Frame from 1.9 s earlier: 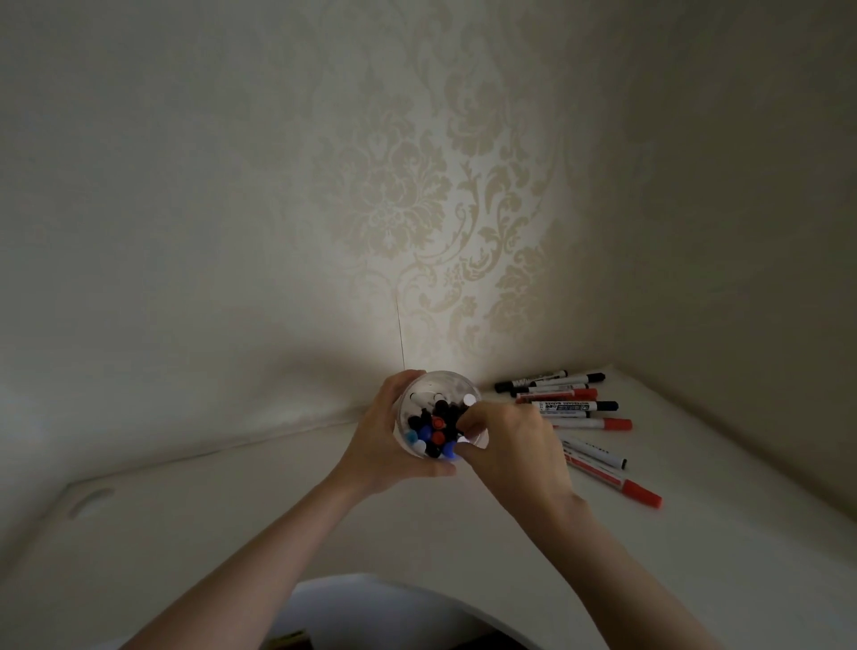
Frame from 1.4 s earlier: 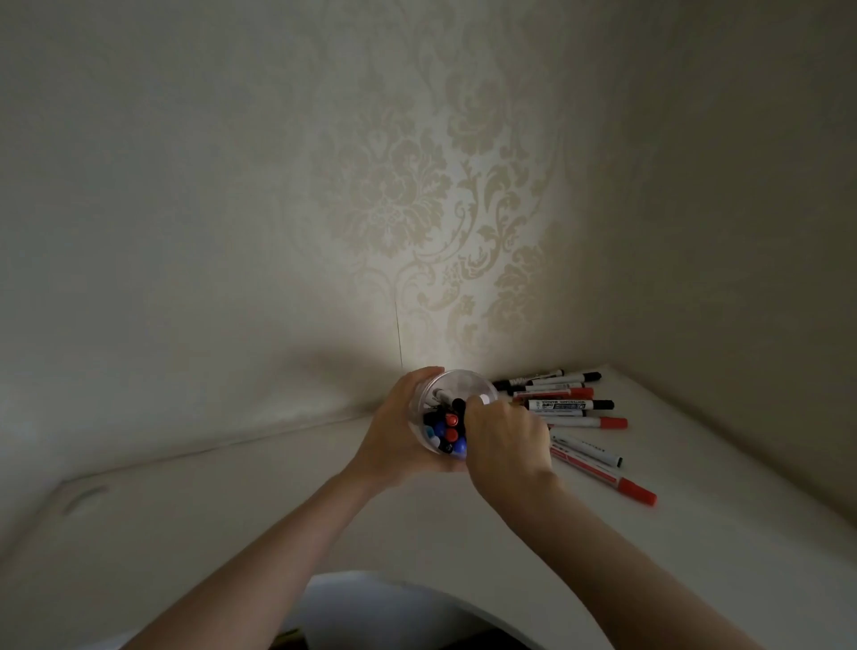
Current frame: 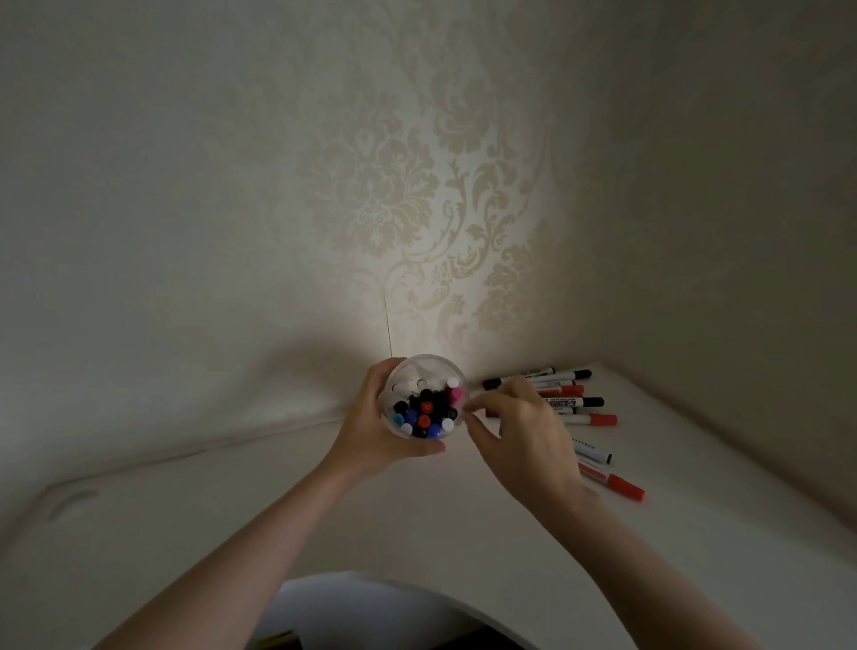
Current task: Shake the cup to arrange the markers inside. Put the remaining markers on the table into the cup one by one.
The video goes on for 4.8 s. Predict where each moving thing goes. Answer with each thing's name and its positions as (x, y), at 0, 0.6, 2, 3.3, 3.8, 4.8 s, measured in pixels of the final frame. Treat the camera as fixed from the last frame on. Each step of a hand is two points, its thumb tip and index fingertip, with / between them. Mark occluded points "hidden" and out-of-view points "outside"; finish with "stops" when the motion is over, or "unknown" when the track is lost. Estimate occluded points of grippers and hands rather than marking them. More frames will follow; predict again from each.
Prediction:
clear plastic cup: (424, 398) (439, 411) (439, 421) (429, 413) (427, 411) (446, 411)
red-capped marker with red label: (600, 477) (600, 477) (600, 477) (600, 477) (568, 456) (468, 396)
left hand: (441, 450)/(412, 369) (454, 457)/(423, 370) (457, 475)/(422, 379) (445, 470)/(426, 376) (440, 467)/(417, 371) (467, 470)/(442, 372)
right hand: (467, 411)/(464, 405) (467, 440)/(476, 420) (459, 434)/(466, 412) (410, 425)/(407, 406) (561, 450)/(574, 426) (463, 397)/(462, 382)

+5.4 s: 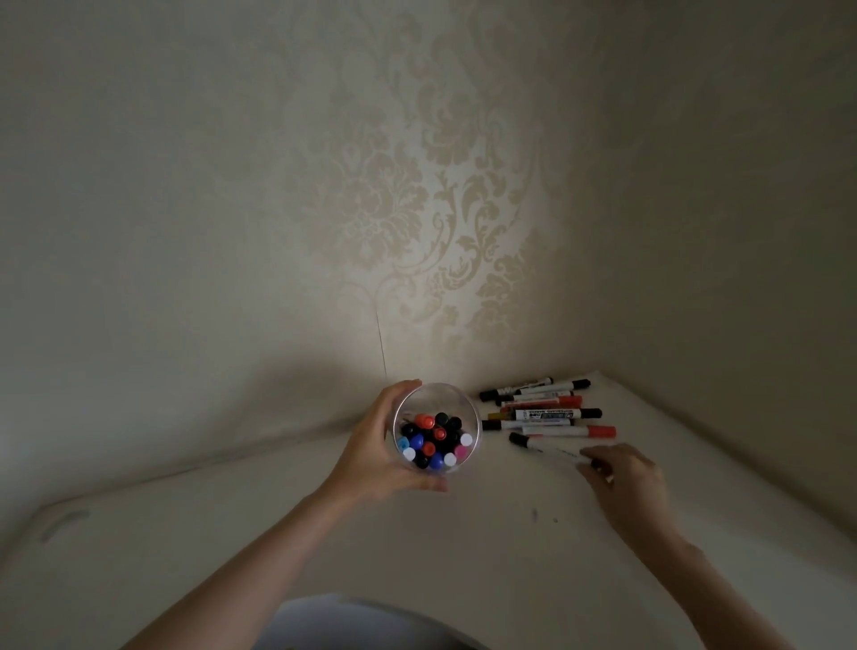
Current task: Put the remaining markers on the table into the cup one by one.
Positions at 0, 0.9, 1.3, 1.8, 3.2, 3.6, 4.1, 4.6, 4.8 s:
white marker with red cap: (569, 432) (569, 432) (569, 432) (561, 433) hidden (599, 577) stops
black-capped marker with printed label: (557, 414) (557, 414) (557, 414) (557, 414) (569, 487) (601, 443) (559, 517) (556, 439) (489, 437)
white marker with black cap: (526, 423) (526, 423) (526, 423) (526, 423) (562, 468) (589, 474) (553, 498) (539, 432) (477, 430)
right hand: (584, 469)/(583, 456) (424, 432)/(414, 421) (484, 411)/(480, 409) (579, 448)/(583, 418) (598, 497)/(580, 465) (624, 473)/(613, 444) (586, 540)/(573, 509) (585, 466)/(582, 438) (510, 453)/(506, 426)

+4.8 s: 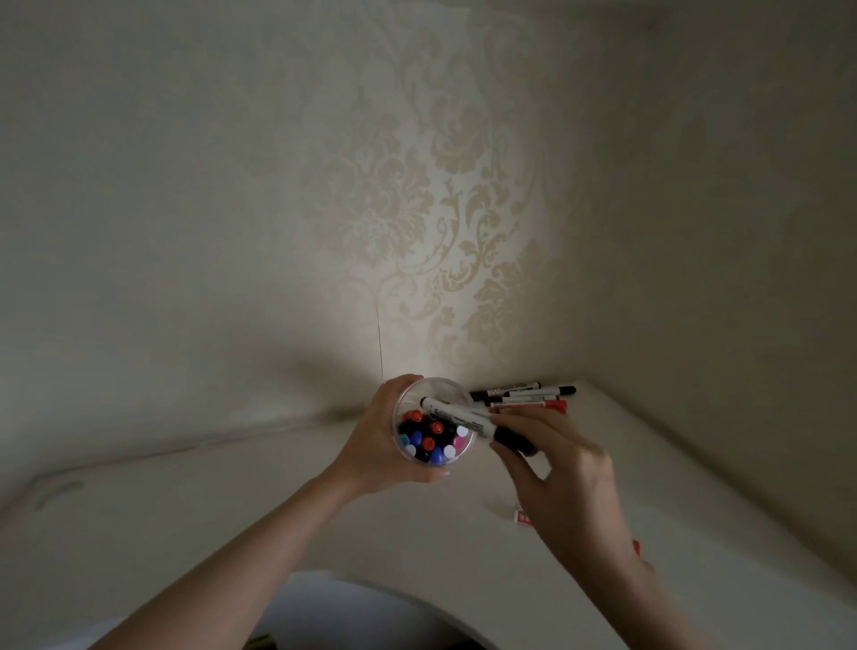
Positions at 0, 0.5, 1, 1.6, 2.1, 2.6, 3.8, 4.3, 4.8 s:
clear plastic cup: (434, 422) (432, 424) (427, 413) (434, 423) (433, 421) (436, 414) (435, 390) (432, 389) (441, 408)
white marker with red cap: (525, 519) (525, 519) (575, 506) (434, 403) hidden hidden hidden hidden hidden
black-capped marker with printed label: (479, 425) (438, 412) hidden hidden hidden hidden hidden hidden hidden
white marker with black cap: (469, 418) (453, 406) hidden hidden hidden hidden hidden hidden hidden
yellow marker: (518, 437) (518, 437) (518, 437) (518, 437) (516, 432) (507, 371) (430, 369) (441, 363) (430, 387)
black marker with red cap: (536, 407) (536, 407) (536, 407) (536, 407) (536, 407) (536, 407) (536, 407) (538, 411) (534, 437)
red and white marker: (530, 403) (530, 403) (530, 403) (530, 403) (530, 403) hidden hidden hidden (527, 442)
left hand: (447, 469)/(429, 382) (445, 472)/(428, 382) (440, 461)/(418, 378) (448, 471)/(432, 381) (442, 469)/(424, 378) (446, 462)/(426, 374) (444, 437)/(428, 359) (445, 433)/(425, 356) (450, 455)/(434, 371)
right hand: (498, 443)/(495, 418) (461, 421)/(463, 405) (593, 525)/(590, 516) (431, 405)/(444, 392) (546, 448)/(551, 429) (560, 389)/(561, 368) (526, 419)/(541, 385) (538, 439)/(533, 418) (552, 458)/(542, 442)

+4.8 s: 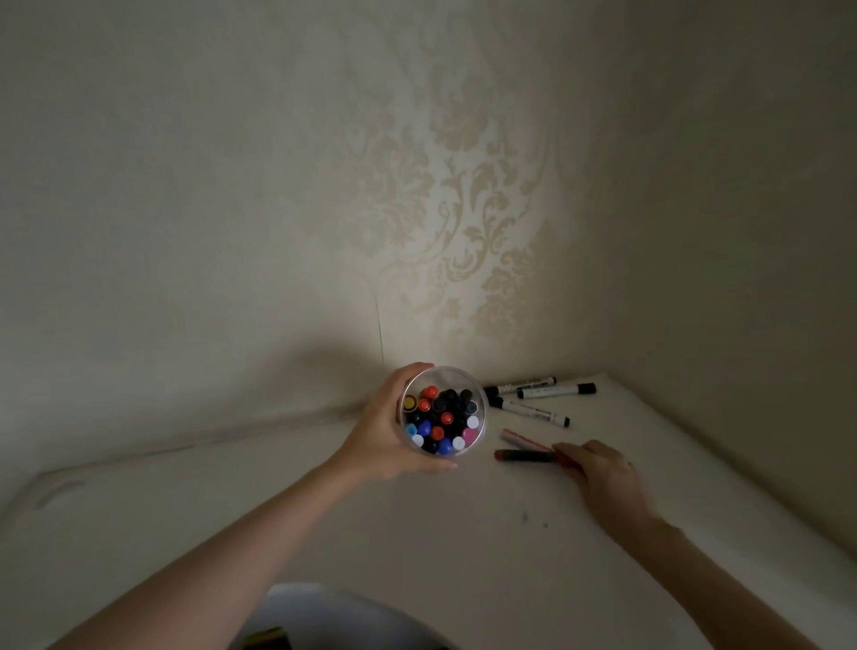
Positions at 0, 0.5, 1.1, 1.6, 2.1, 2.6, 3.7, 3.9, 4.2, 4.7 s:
clear plastic cup: (442, 411) (440, 409) (442, 411) (434, 408) (435, 398) (437, 399) (435, 407) (432, 405) (430, 395) (446, 387)
yellow marker: (408, 403) (393, 407) (393, 406) (399, 399) (404, 391) (406, 388) (390, 399) (385, 396) (390, 387) (424, 361)
black marker with red cap: (538, 457) (464, 415) (412, 381) (417, 385) hidden hidden hidden hidden hidden hidden
red and white marker: (540, 446) (515, 409) (449, 379) hidden hidden hidden hidden hidden hidden hidden
white marker with black cap: (530, 411) (530, 411) (530, 411) (530, 411) (530, 411) (521, 396) (431, 374) (426, 378) hidden hidden
left hand: (452, 464)/(434, 371) (452, 462)/(429, 370) (459, 459)/(436, 368) (453, 454)/(431, 366) (447, 449)/(430, 361) (447, 450)/(428, 362) (449, 457)/(427, 367) (444, 457)/(426, 366) (443, 445)/(425, 359) (454, 432)/(441, 351)
right hand: (568, 464)/(556, 445) (549, 422)/(542, 397) (470, 407)/(458, 371) (441, 373)/(437, 365) (553, 419)/(565, 416) (538, 403)/(541, 405) (435, 372)/(446, 363) (445, 383)/(447, 368) (522, 370)/(516, 350) (564, 407)/(575, 386)

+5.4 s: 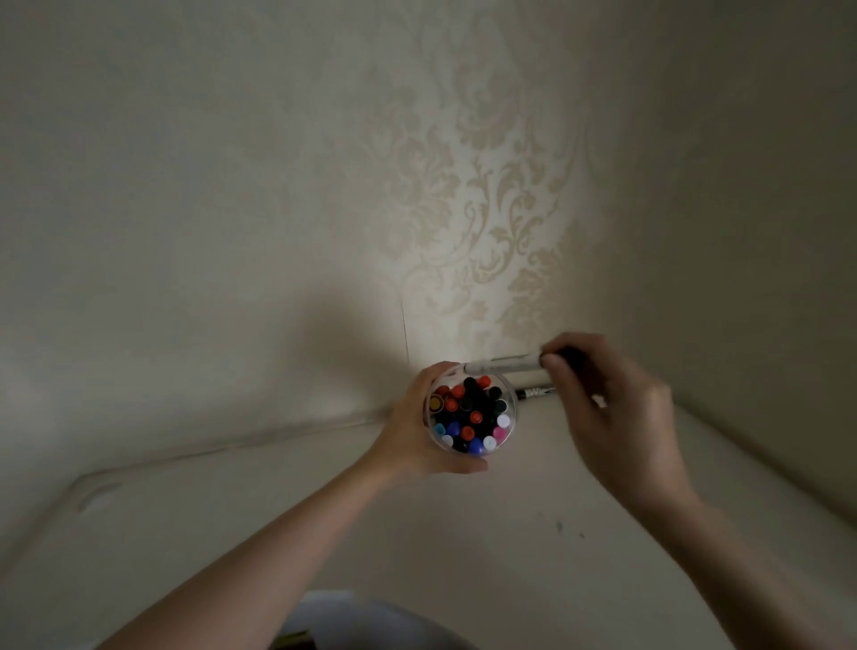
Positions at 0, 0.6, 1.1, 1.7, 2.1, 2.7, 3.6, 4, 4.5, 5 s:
clear plastic cup: (471, 410) (466, 415) (465, 395) (463, 395) (468, 406) (449, 404) (444, 407) (454, 410) (469, 428) (466, 417)
yellow marker: (435, 403) (436, 407) (432, 391) (430, 391) (433, 402) (415, 404) (415, 405) (425, 410) (440, 420) (433, 413)
white marker with black cap: (522, 362) (475, 378) hidden hidden hidden hidden hidden hidden hidden hidden
white marker with black cap: (541, 391) (541, 391) (549, 387) (563, 424) (541, 356) (435, 392) (417, 380) hidden hidden hidden
left hand: (477, 464)/(457, 374) (482, 465)/(460, 371) (478, 444)/(458, 358) (475, 444)/(454, 358) (480, 456)/(456, 367) (463, 454)/(440, 370) (465, 455)/(442, 380) (479, 456)/(453, 371) (490, 477)/(463, 381) (484, 466)/(457, 380)
right hand: (549, 361)/(547, 354) (464, 378)/(474, 368) (558, 424)/(547, 389) (572, 419)/(571, 414) (577, 345)/(585, 351) (459, 378)/(468, 372) (431, 367)/(438, 372) (449, 371)/(468, 393) (450, 397)/(460, 402) (454, 417)/(443, 395)

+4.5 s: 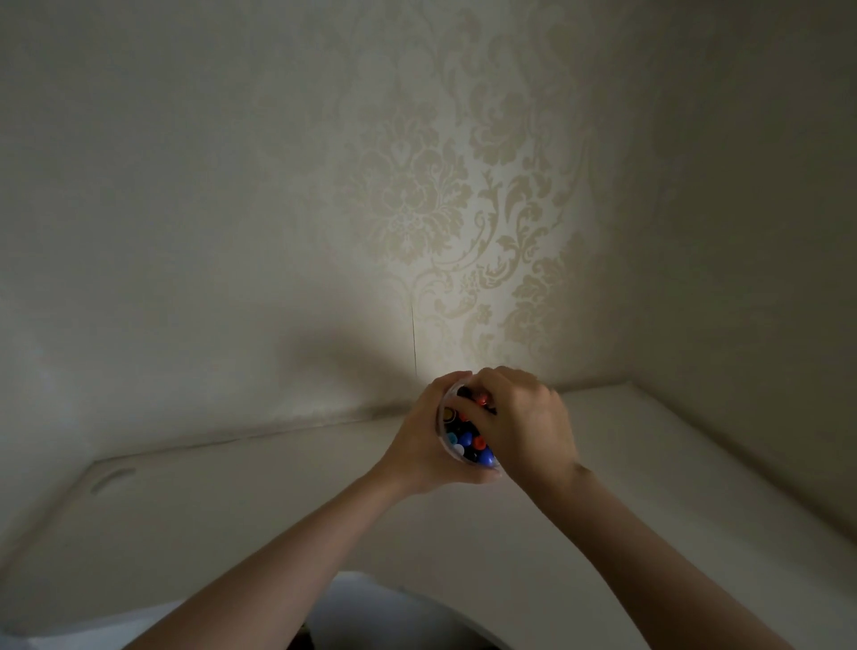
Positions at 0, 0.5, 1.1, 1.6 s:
clear plastic cup: (475, 422) (472, 412) (512, 439) (561, 465)
yellow marker: (449, 414) (442, 408) (476, 411) hidden
left hand: (495, 468)/(471, 379) (489, 458)/(465, 377) (533, 457)/(505, 380) (543, 494)/(531, 423)
right hand: (460, 391)/(470, 396) (465, 409)/(453, 390) (529, 498)/(548, 414) (576, 510)/(590, 439)

